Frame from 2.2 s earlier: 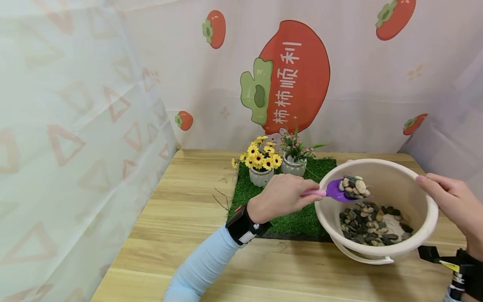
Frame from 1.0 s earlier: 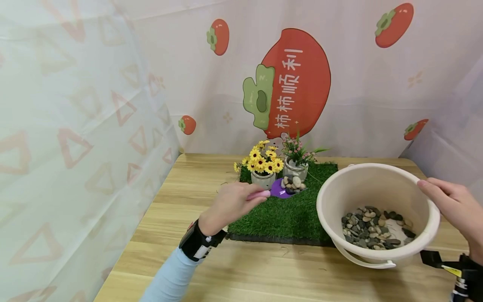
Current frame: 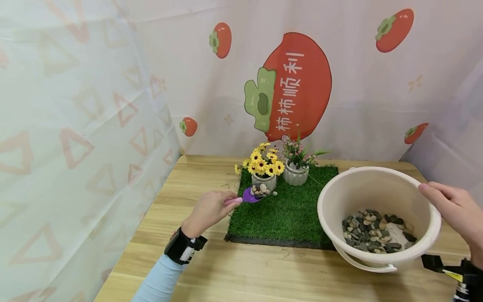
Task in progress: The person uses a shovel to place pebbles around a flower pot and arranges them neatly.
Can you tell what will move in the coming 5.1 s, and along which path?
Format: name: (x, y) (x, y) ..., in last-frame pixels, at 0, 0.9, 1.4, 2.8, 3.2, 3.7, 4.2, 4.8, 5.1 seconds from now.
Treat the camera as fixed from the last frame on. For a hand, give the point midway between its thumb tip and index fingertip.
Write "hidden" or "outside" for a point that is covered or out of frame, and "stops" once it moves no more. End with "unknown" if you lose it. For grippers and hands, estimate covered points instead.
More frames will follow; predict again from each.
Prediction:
purple shovel with pink handle: (248, 196) (241, 198) (237, 196) (263, 197) (268, 198) (275, 198) (276, 191) (282, 192) (286, 192)
scoop of pebbles: (260, 190) (252, 192) (250, 190) (265, 192) stops
left hand: (235, 203) (228, 203) (224, 203) (248, 205) (253, 204) (258, 205) (262, 198) (264, 199) (268, 200)

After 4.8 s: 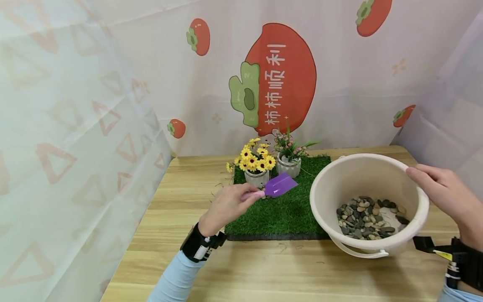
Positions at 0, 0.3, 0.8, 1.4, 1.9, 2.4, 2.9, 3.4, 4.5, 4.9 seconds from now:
purple shovel with pink handle: (274, 188) (278, 188) (287, 192) (303, 199) (316, 202) (322, 205) (329, 209) (335, 213) (339, 221) (345, 220)
left hand: (256, 196) (260, 197) (268, 201) (282, 205) (297, 209) (303, 213) (311, 213) (317, 216) (324, 216) (331, 217)

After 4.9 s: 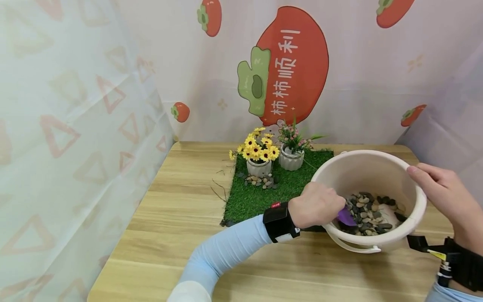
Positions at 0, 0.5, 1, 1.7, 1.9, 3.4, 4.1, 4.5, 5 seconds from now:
purple shovel with pink handle: (344, 216) (353, 214) (367, 212) (371, 207) (368, 203) (306, 163) (286, 168) (280, 171) (276, 173)
scoop of pebbles: hidden hidden (385, 210) (387, 203) (389, 201) (326, 155) (302, 159) (293, 163) (286, 167)
left hand: (331, 211) (337, 216) (349, 220) (352, 214) (347, 210) (288, 176) (270, 178) (266, 180) (262, 180)

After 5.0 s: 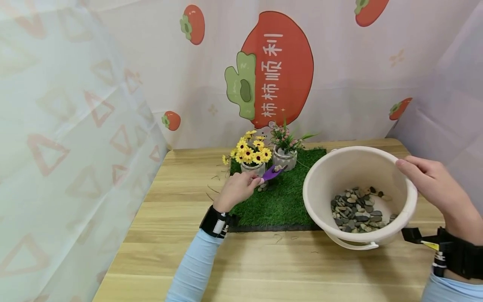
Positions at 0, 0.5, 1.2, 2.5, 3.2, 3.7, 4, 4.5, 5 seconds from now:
purple shovel with pink handle: (269, 174) (267, 175) (266, 171) (272, 177) (272, 175) (277, 174) (280, 176) (295, 189) (313, 201)
scoop of pebbles: (278, 168) (273, 174) stops
left hand: (256, 183) (254, 179) (253, 177) (254, 180) (251, 177) (255, 176) (258, 177) (274, 189) (299, 200)

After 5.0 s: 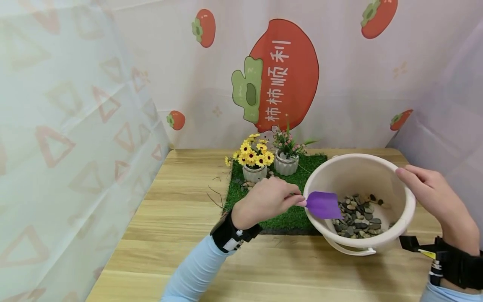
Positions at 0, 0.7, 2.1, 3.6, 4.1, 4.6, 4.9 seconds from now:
purple shovel with pink handle: (315, 204) (336, 218) (343, 219) (368, 204) (360, 196) (350, 195) (336, 191)
scoop of pebbles: hidden hidden hidden (382, 198) (377, 188) (366, 186) (351, 183)
left hand: (301, 202) (322, 216) (328, 217) (353, 216) (345, 207) (333, 204) (320, 201)

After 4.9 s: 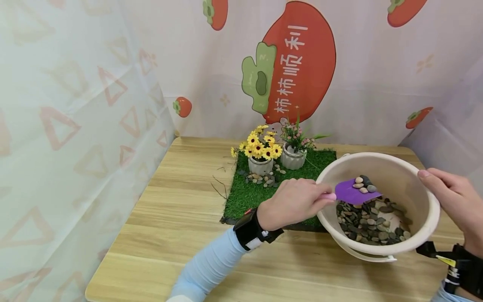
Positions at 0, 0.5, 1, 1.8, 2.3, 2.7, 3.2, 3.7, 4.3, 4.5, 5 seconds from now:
purple shovel with pink handle: (346, 192) (320, 183) (297, 176) (290, 171) (286, 174) (287, 175) (287, 175) (289, 173) (294, 170) (296, 171) (295, 175)
scoop of pebbles: (364, 185) (335, 174) (312, 167) (300, 166) (293, 168) (292, 170) (294, 171) (292, 170) hidden hidden hidden
left hand: (328, 201) (305, 191) (283, 184) (276, 178) (275, 180) (276, 179) (277, 178) (277, 180) (281, 177) (282, 178) (282, 183)

